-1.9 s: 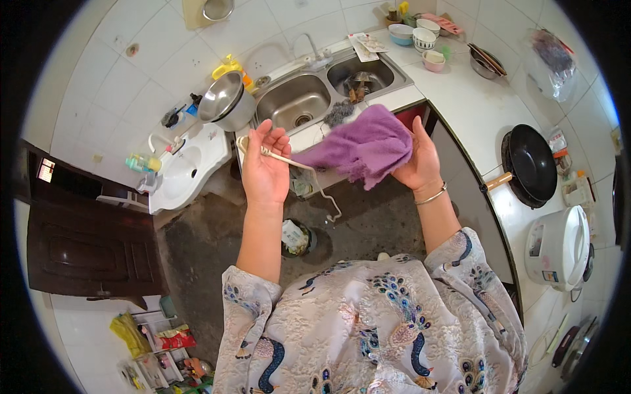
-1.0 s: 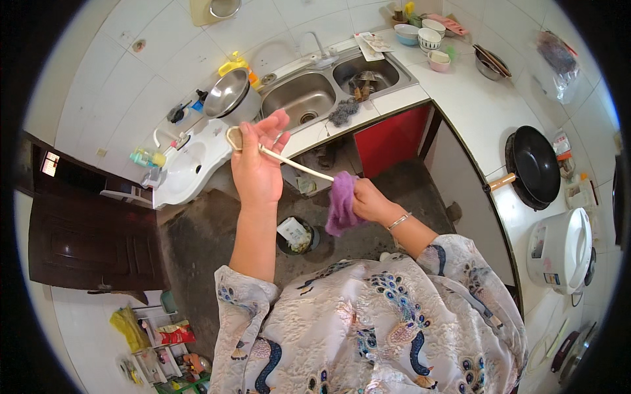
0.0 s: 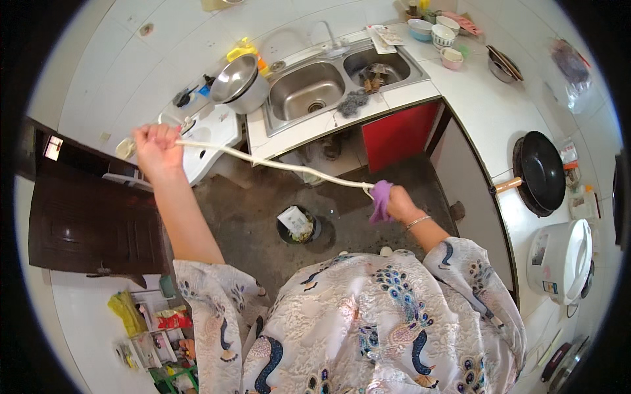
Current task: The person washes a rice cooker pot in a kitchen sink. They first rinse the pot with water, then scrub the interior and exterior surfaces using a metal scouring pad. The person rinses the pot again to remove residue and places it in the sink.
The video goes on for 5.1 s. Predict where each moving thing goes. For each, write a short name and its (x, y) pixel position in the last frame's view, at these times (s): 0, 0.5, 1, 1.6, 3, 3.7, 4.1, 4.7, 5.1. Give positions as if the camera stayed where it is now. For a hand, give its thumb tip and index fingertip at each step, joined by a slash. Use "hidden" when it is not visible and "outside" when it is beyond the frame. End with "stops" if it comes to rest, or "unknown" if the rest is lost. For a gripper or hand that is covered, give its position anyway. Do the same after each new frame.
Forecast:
purple cloth: (380, 200) (314, 166) (351, 194) (386, 181) (377, 214) (374, 161) (367, 178) (361, 157) (360, 177)
white power cord: (276, 164) (345, 201) (264, 172) (249, 182) (299, 172) (323, 217) (333, 203) (356, 205) (334, 213)
left hand: (134, 127)/(149, 131) (260, 89)/(281, 98) (131, 137)/(149, 138) (105, 190)/(108, 178) (252, 149)/(252, 147) (321, 176)/(317, 181) (319, 167)/(322, 174) (334, 170)/(347, 168) (320, 162)/(335, 161)
right hand: (377, 193)/(378, 195) (302, 148)/(298, 155) (344, 194)/(347, 199) (379, 160)/(377, 169) (363, 204)/(361, 212) (385, 135)/(374, 138) (369, 151)/(355, 158) (347, 153)/(350, 158) (368, 153)/(362, 153)

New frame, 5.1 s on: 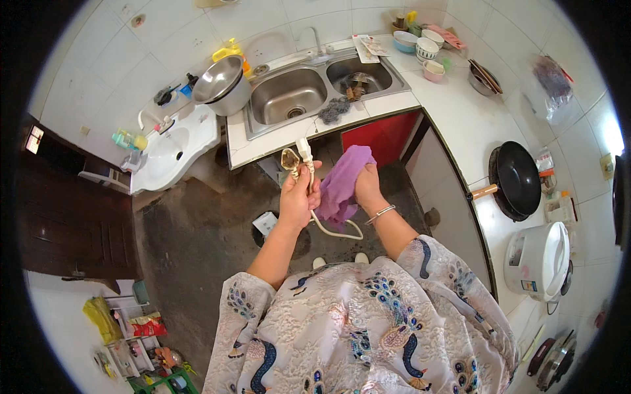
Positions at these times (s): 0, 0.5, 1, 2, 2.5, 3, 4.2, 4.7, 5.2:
purple cloth: (342, 183) (341, 170) (334, 169) (319, 181) (326, 189) (362, 203) (399, 314) (434, 350) (502, 361)
white power cord: (317, 219) (324, 227) (322, 228) (319, 229) (327, 225) (354, 217) (383, 248) (434, 306) (485, 298)
left hand: (304, 167)/(318, 166) (317, 173)/(322, 191) (307, 172)/(315, 188) (306, 168)/(321, 164) (299, 175)/(309, 166) (336, 164)/(346, 170) (347, 173)/(355, 182) (447, 239)/(448, 259) (501, 238)/(504, 260)
right hand: (350, 159)/(344, 160) (330, 161)/(325, 164) (328, 162)/(317, 165) (325, 157)/(314, 160) (323, 163)/(315, 170) (359, 198)/(350, 197) (428, 279)/(416, 283) (436, 333)/(431, 329) (493, 350)/(497, 342)

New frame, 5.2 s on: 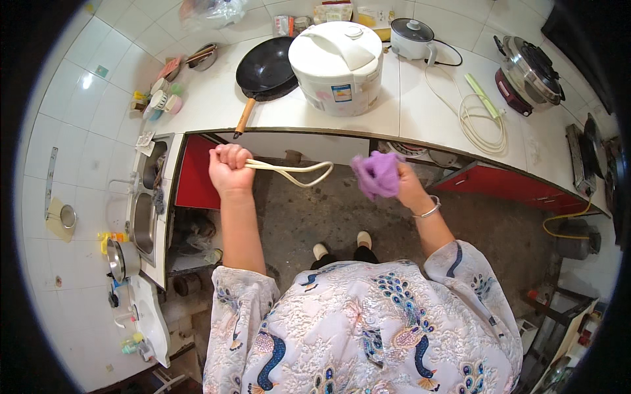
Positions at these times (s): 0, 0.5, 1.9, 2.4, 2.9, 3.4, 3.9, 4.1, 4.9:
purple cloth: (378, 174) (300, 219) (220, 174) (200, 146) (214, 118) (208, 104) (223, 105) stops
white power cord: (286, 171) (255, 198) (191, 175) (177, 159) (185, 145) (177, 160) (186, 131) (210, 107) (335, 71)
left hand: (211, 148)/(219, 154) (192, 180)/(202, 183) (147, 174)/(150, 172) (137, 185)/(139, 182) (144, 165)/(147, 160) (133, 174)/(136, 163) (148, 118)/(152, 115) (163, 82)/(168, 87) (312, 20)/(325, 28)
right hand: (376, 177)/(370, 166) (295, 208)/(294, 203) (203, 170)/(210, 166) (185, 115)/(182, 127) (200, 97)/(199, 107) (195, 95)/(208, 97) (197, 114)/(202, 134) (239, 80)/(240, 90) (354, 56)/(352, 62)

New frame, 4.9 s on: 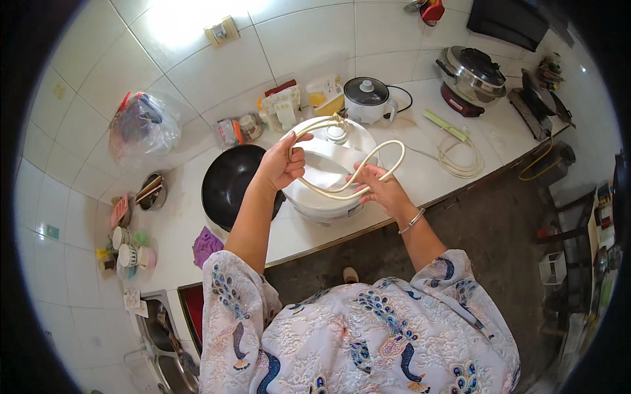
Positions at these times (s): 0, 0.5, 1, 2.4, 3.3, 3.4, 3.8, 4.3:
white power cord: (340, 187) (344, 187) (347, 183) (343, 195) (340, 202) (340, 200) (310, 173) (315, 168)
left hand: (291, 133)/(311, 139) (289, 144)/(280, 138) (299, 125)/(297, 132) (314, 156)/(314, 136) (298, 152)/(300, 140) (298, 149)/(300, 138) (306, 127)/(312, 118) (323, 151)/(309, 131)
right hand: (362, 168)/(354, 170) (396, 162)/(390, 156) (378, 177)/(387, 159) (427, 187)/(414, 170) (336, 144)/(341, 141) (334, 145)/(339, 142) (317, 187)/(321, 178) (328, 207)/(332, 183)

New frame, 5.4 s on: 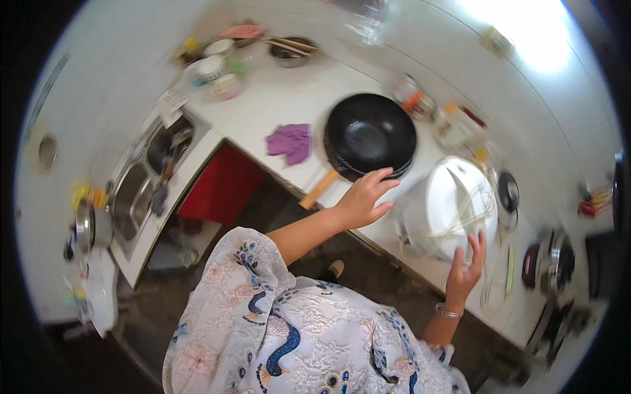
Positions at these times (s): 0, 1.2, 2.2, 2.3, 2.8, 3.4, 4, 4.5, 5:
stainless steel bowl: hidden (83, 227) (88, 273) (96, 276) (101, 270) stops
rice cooker inner pot: hidden (98, 231) (88, 228) (89, 228) (91, 225) (108, 240) (108, 251) stops
gray square scouring sponge: hidden hidden (94, 228) (94, 228) (94, 228) (94, 228) (133, 247) (141, 238) (139, 247)
left hand: (388, 205)/(396, 183) (117, 235)/(119, 234) (102, 288)/(104, 289) (110, 289)/(111, 290) (113, 283)/(118, 279) (114, 264)/(110, 259) (115, 271)/(110, 268) stops
right hand: (460, 250)/(469, 237) (180, 178)/(178, 173) (101, 211)/(110, 206) (101, 214)/(111, 211) (108, 214)/(114, 217) (119, 227)/(126, 228) (135, 246)/(137, 256) (145, 241)/(143, 247) (137, 246)/(137, 243)

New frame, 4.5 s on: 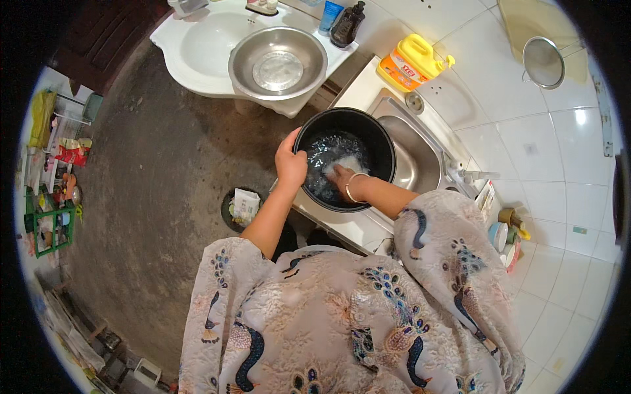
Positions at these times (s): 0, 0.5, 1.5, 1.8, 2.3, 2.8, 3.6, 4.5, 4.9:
gray square scouring sponge: (345, 167) (332, 164) (336, 182) (333, 185) (315, 143) (363, 150) (331, 177) (297, 157) (329, 180)
left hand: (301, 153)/(302, 131) (300, 153)/(302, 129) (301, 151)/(302, 130) (299, 143)/(300, 131) (296, 135)/(300, 129) (305, 140)/(304, 130) stops
right hand: (347, 189)/(333, 173) (339, 174)/(340, 167) (337, 170)/(337, 153) (332, 170)/(331, 154) (306, 152)/(307, 145) (347, 163)/(349, 156) (345, 181)/(345, 173) (313, 177)/(306, 166) (338, 188)/(333, 183)

